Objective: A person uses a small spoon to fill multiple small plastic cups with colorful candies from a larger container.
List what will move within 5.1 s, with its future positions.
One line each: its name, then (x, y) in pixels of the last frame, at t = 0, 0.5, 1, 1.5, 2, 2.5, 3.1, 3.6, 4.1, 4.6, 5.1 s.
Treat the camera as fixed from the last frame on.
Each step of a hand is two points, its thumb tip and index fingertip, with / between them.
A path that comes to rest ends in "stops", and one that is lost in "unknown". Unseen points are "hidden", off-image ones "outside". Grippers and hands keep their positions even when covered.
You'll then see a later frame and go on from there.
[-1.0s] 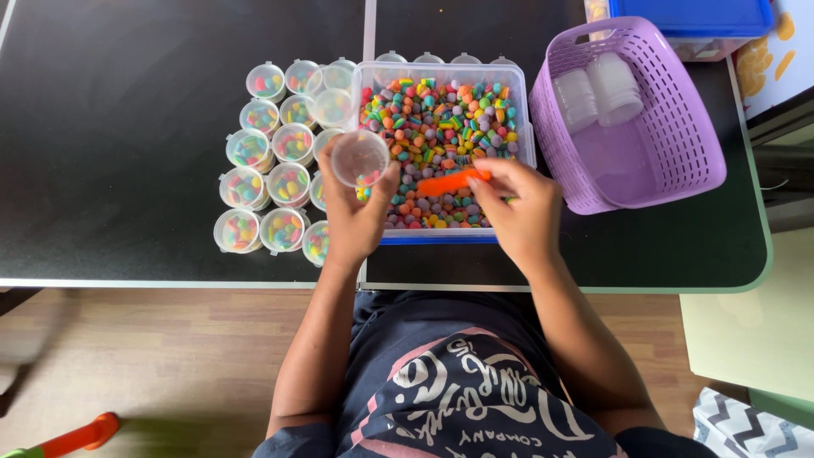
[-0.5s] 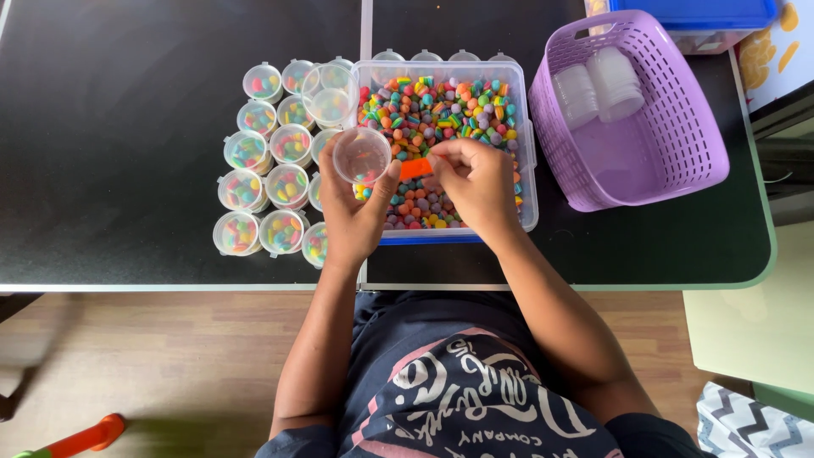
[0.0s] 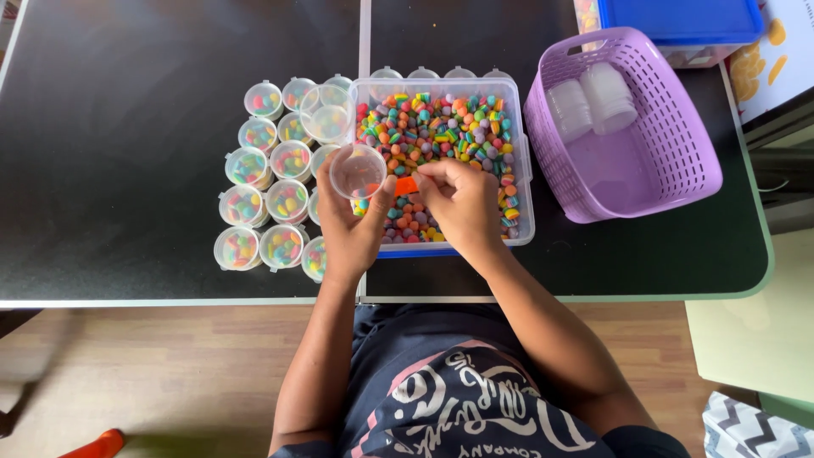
clear plastic cup with hinged lid: (357, 172) (356, 173) (356, 172) (353, 171) (352, 171) (345, 172) (342, 172) (343, 172) (342, 171) (385, 174) (410, 186)
small orange plastic spoon: (402, 186) (398, 190) (396, 210) (398, 199) (385, 215) (388, 202) (390, 205) (395, 202) (388, 211) (480, 163) (427, 194)
left hand: (389, 182)/(343, 148) (390, 182)/(343, 147) (387, 181)/(343, 147) (384, 180)/(340, 145) (383, 178)/(337, 144) (376, 177)/(330, 146) (374, 175)/(329, 146) (375, 176)/(330, 147) (374, 177)/(331, 147) (416, 193)/(381, 154) (439, 212)/(408, 167)
right hand: (419, 178)/(417, 171) (413, 182)/(410, 176) (409, 207)/(402, 201) (419, 197)/(409, 188) (398, 220)/(383, 220) (407, 200)/(392, 205) (414, 189)/(399, 191) (421, 189)/(410, 185) (409, 196)/(397, 199) (525, 154)/(504, 145) (456, 199)/(437, 179)

